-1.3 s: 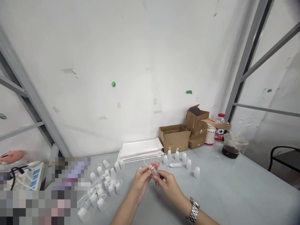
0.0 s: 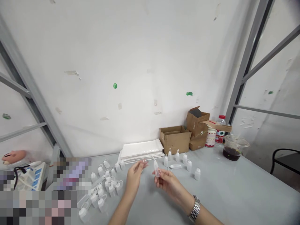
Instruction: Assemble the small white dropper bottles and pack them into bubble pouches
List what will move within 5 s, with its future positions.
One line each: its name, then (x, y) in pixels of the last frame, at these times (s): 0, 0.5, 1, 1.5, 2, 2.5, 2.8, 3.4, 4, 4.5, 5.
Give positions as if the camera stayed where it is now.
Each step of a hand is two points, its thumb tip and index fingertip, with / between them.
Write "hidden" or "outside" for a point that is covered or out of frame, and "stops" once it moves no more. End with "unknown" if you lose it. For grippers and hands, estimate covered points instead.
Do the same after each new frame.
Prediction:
small white dropper bottle: (156, 167) (157, 167) (151, 174) (153, 174) (153, 172) (154, 170) (155, 173) (155, 173) (159, 165) (160, 163) (156, 169)
left hand: (145, 161)/(147, 160) (140, 170)/(141, 170) (148, 164)/(151, 162) (150, 166)/(151, 165) (150, 167)/(149, 164) (150, 165)/(150, 164) (151, 166)/(152, 166) (153, 167)/(154, 166) (156, 171)/(156, 172) (151, 166)/(152, 168) (144, 162)/(144, 156)
right hand: (159, 170)/(154, 174) (159, 168)/(156, 173) (153, 179)/(150, 183) (152, 178)/(154, 179) (156, 171)/(154, 177) (156, 170)/(154, 177) (159, 166)/(157, 185) (158, 170)/(155, 182) (161, 167)/(161, 168) (162, 166)/(163, 167) (158, 172)/(159, 171)

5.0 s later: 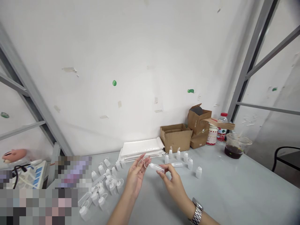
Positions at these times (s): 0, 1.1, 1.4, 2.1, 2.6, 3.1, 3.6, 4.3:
small white dropper bottle: (157, 167) (156, 167) (156, 168) (155, 172) (163, 163) (170, 159) (173, 166) (163, 161)
white bubble pouch: (142, 146) (142, 146) (142, 146) (142, 146) (143, 147) (151, 152) (161, 190) (155, 195)
left hand: (144, 160)/(144, 154) (146, 161)/(147, 159) (146, 161)/(147, 159) (149, 163)/(149, 157) (143, 154)/(143, 147) (154, 162)/(154, 150) (154, 165)/(150, 156) (154, 173)/(153, 168)
right hand: (159, 171)/(159, 169) (159, 171)/(159, 169) (159, 171)/(159, 170) (157, 175)/(157, 175) (162, 165)/(162, 165) (172, 162)/(165, 158) (170, 169)/(166, 168) (157, 162)/(157, 163)

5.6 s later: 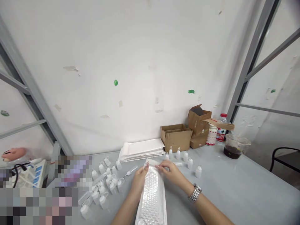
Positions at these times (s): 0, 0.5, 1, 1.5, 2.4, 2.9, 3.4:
small white dropper bottle: (167, 157) (168, 159) (164, 159) (162, 163) hidden hidden hidden
small white dropper bottle: (171, 153) (171, 153) (171, 153) (171, 153) (170, 153) (165, 160) (162, 164)
white bubble pouch: (153, 195) (159, 197) stops
left hand: (150, 164)/(152, 169) (155, 170)/(155, 169) (154, 167)/(157, 176) (154, 165)/(159, 172) (155, 170)/(155, 171) (155, 168)/(159, 174) (157, 169)/(160, 178)
right hand: (158, 165)/(157, 172) (168, 152)/(166, 151) (170, 156)/(167, 156) (165, 156)/(164, 158) (169, 152)/(167, 149) (164, 157)/(162, 158) (163, 157)/(164, 159)

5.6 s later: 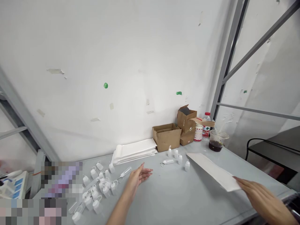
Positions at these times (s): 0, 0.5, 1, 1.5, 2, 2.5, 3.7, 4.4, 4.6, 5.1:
small white dropper bottle: (168, 162) (168, 162) (168, 162) (168, 162) (168, 162) (168, 162) (156, 162) (159, 167) hidden hidden
white bubble pouch: hidden (205, 166) (204, 164) (203, 161) stops
white bubble pouch: (135, 148) (135, 148) (135, 148) (135, 148) (135, 148) (145, 178) (151, 192) (149, 193) stops
left hand: (145, 162)/(150, 170) (146, 163)/(150, 170) (146, 163)/(150, 168) (144, 165)/(147, 163) (141, 163)/(144, 162) (134, 160)/(135, 160) (158, 180)/(155, 178) (149, 167)/(150, 177) (147, 165)/(150, 174) (143, 163)/(148, 170)

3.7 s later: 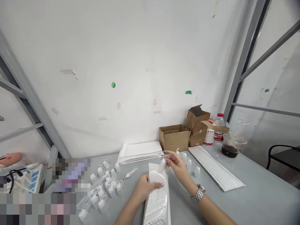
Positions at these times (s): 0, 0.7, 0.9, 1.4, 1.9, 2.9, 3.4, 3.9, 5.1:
small white dropper bottle: (163, 164) (165, 170) hidden hidden hidden hidden hidden hidden hidden
small white dropper bottle: (189, 164) (189, 164) (189, 164) (188, 165) (188, 167) (168, 167) hidden hidden hidden
small white dropper bottle: (184, 157) (184, 157) (184, 157) (184, 157) (184, 157) (184, 157) (184, 157) (182, 157) (167, 170)
left hand: (164, 185)/(161, 182) (156, 170)/(156, 180) (153, 168)/(156, 177) (149, 165)/(154, 172) (151, 167)/(154, 172) (157, 171)/(162, 182) (156, 170)/(161, 181) unknown
right hand: (166, 158)/(165, 154) (163, 163)/(165, 165) (160, 168)/(164, 171) (182, 152)/(183, 150) (186, 157)/(187, 162) (171, 159)/(167, 158) (164, 168)/(162, 168) (177, 154)/(174, 152) (166, 161)/(164, 160)

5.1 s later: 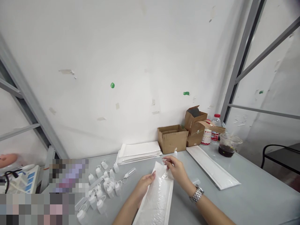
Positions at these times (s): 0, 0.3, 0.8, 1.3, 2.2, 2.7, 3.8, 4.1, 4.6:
small white dropper bottle: (197, 182) (197, 182) (191, 188) (164, 156) (165, 159) stops
white bubble pouch: hidden (154, 198) (154, 192) (153, 189) (157, 196) (154, 191) (184, 199) (223, 153) (208, 163)
right hand: (165, 160)/(163, 160) (160, 167)/(155, 165) (198, 192)/(192, 190) (163, 157)/(162, 154) (153, 167)/(150, 170) (155, 164)/(155, 168) (198, 175)/(200, 177) (259, 167)/(254, 166) (234, 179)/(223, 175)

